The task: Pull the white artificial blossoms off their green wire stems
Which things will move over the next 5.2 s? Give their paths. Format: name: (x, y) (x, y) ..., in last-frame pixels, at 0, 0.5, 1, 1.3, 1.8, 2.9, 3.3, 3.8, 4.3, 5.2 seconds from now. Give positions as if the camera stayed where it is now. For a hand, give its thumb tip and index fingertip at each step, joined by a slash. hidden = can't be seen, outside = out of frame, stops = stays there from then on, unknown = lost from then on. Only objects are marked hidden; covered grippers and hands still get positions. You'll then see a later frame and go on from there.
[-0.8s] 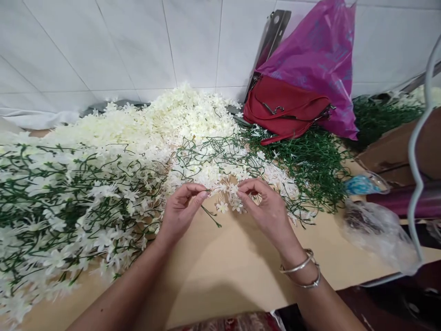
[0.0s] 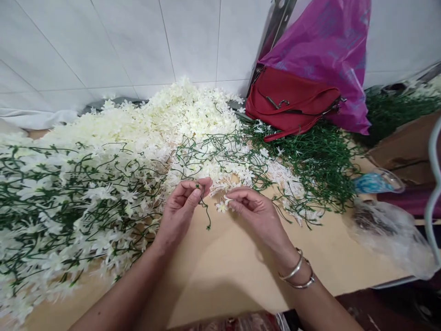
green wire stem: (205, 208) (210, 223) (213, 204) (213, 208) (212, 207) (222, 212) (221, 210) (207, 202) (201, 200) (203, 193)
white artificial blossom: (227, 200) (224, 209) (221, 219) (219, 217) (214, 226) (218, 213) hidden hidden hidden (228, 195)
left hand: (199, 191)/(198, 191) (206, 200)/(207, 199) (205, 199)/(206, 199) (203, 195)/(203, 195) (199, 189)/(197, 191) (217, 201)/(213, 201) (213, 202)/(214, 198) (201, 189)/(200, 187) (196, 188)/(192, 189) (207, 201)/(211, 201)
right hand: (229, 202)/(227, 197) (211, 218)/(209, 221) (220, 217)/(218, 210) (219, 215)/(217, 207) (217, 221)/(214, 223) (223, 211)/(218, 210) (218, 209)/(216, 198) (211, 219)/(216, 231) (251, 185)/(253, 180) (235, 195)/(231, 197)

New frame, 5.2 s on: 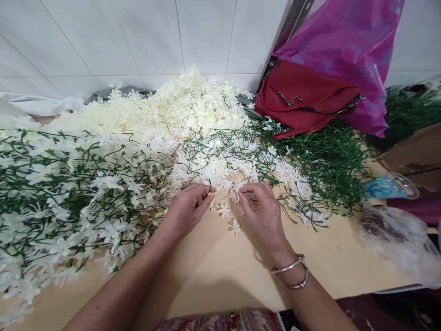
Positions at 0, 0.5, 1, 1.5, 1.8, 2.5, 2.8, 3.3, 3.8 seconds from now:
green wire stem: (209, 188) (208, 189) (212, 193) (215, 193) (213, 184) (228, 199) (228, 200) (229, 206) (225, 208)
white artificial blossom: (235, 191) (235, 195) (227, 195) (232, 195) (238, 195) (245, 197) (242, 199) (238, 203) (232, 207)
left hand: (213, 196)/(217, 197) (216, 197)/(214, 198) (226, 195)/(222, 202) (230, 199)/(225, 204) (216, 187)/(222, 190) (224, 204)/(233, 199) (224, 205)/(233, 200) (225, 209)/(232, 205) (226, 208)/(230, 210)
right hand: (242, 192)/(239, 193) (239, 195)/(240, 194) (234, 197)/(233, 199) (230, 199)/(232, 189) (237, 194)/(239, 196) (245, 195)/(243, 197) (242, 196)/(240, 200) (237, 201)/(236, 204) (230, 205)/(231, 206)

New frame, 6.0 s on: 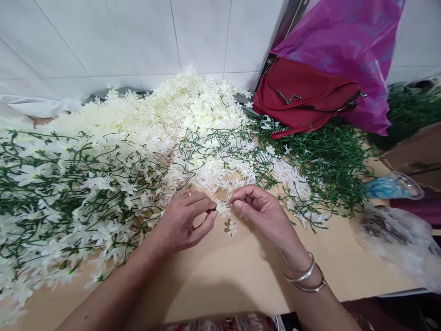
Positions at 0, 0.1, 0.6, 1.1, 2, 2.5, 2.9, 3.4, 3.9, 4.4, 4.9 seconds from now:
green wire stem: (212, 211) (208, 220) (199, 232) (190, 245) stops
white artificial blossom: (223, 209) (221, 213) (211, 244) stops
white artificial blossom: hidden hidden (218, 210) (200, 193) (210, 201) (221, 214) (222, 216) (222, 221) (222, 217) (213, 205) (205, 193)
left hand: (215, 212)/(214, 217) (215, 224)/(209, 227) (217, 214)/(219, 205) (202, 194)/(202, 193) (207, 200)/(209, 203) (216, 212)/(222, 213) (216, 215)/(223, 215) (221, 219)/(222, 223) (219, 216)/(220, 219) (207, 204)/(205, 187) (203, 198)/(203, 193)
right hand: (231, 203)/(232, 200) (229, 204)/(230, 204) (224, 205)/(224, 209) (222, 202)/(222, 196) (231, 180)/(233, 183) (227, 184)/(227, 177) (227, 183)/(225, 179) (219, 177)/(209, 174) (235, 175)/(232, 180) (217, 188)/(218, 189) (222, 188)/(218, 192)

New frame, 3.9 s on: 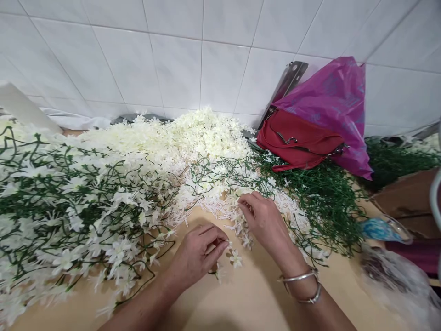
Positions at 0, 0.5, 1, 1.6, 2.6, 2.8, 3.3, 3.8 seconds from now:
white artificial blossom: (228, 243) (221, 229) (214, 216) (214, 218) (207, 212) (209, 214) (215, 218) (215, 217)
small white plastic stamen: hidden (225, 215) (224, 216) (225, 217) (219, 218) (217, 219) stops
left hand: (225, 241)/(226, 245) (216, 227)/(215, 211) (211, 221)/(211, 216) (208, 220)/(211, 215) (208, 215)/(203, 209) (209, 217)/(204, 211) (212, 223)/(211, 220) (213, 221)/(211, 216)
right hand: (242, 202)/(238, 207) (227, 213)/(227, 214) (230, 214)/(227, 217) (228, 216)/(230, 212) (225, 218)/(223, 220) (220, 220)/(222, 223) (219, 221)/(220, 230) (215, 221)/(221, 217)

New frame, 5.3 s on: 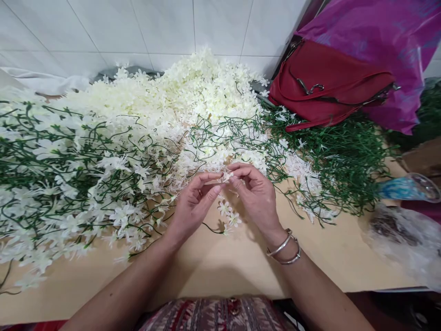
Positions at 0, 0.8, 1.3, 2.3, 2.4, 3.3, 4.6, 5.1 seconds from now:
green wire stem: (211, 230) (215, 231) (203, 216) (200, 216) (202, 213) (204, 217) stops
white artificial blossom: (227, 230) (227, 230) (228, 230) (209, 228) (213, 229) (215, 235) (217, 237) (215, 228)
white artificial blossom: (227, 176) (255, 167) (248, 171) (243, 173) (240, 174) (227, 188) (221, 188) (222, 188)
left hand: (221, 187)/(221, 179) (227, 210)/(230, 207) (213, 185)/(210, 180) (206, 191)/(206, 194) (209, 188)/(209, 187) (219, 189)/(218, 191) stops
right hand: (230, 177)/(231, 178) (254, 167)/(256, 167) (248, 170)/(249, 172) (243, 173)/(244, 174) (239, 176)/(241, 176) (226, 187)/(228, 188) (219, 188)/(222, 192) (220, 186)/(223, 189)

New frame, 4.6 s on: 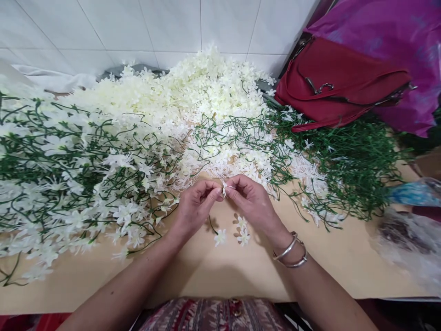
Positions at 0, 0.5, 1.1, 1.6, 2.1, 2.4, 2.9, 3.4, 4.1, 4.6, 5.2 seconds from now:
white artificial blossom: (220, 237) (218, 229) (215, 229) hidden hidden hidden hidden hidden hidden hidden hidden
white artificial blossom: hidden hidden hidden (212, 191) (212, 191) (213, 188) (228, 186) (223, 183) (224, 186) (229, 186) (261, 168)
left hand: (221, 189)/(221, 191) (220, 190)/(220, 192) (220, 192)/(221, 195) (194, 173)/(194, 167) (196, 189)/(200, 174) (210, 194)/(216, 183) (228, 187)/(225, 186) (224, 182)/(221, 183) (225, 186)/(226, 185) (226, 186)/(227, 188) (219, 177)/(219, 172)
right hand: (223, 188)/(225, 192) (224, 187)/(226, 189) (221, 189)/(226, 192) (237, 178)/(238, 179) (234, 203)/(236, 207) (230, 190)/(228, 194) (255, 174)/(251, 171) (237, 182)/(236, 181) (229, 187)/(224, 191) (228, 187)/(228, 183) (260, 169)/(263, 171)

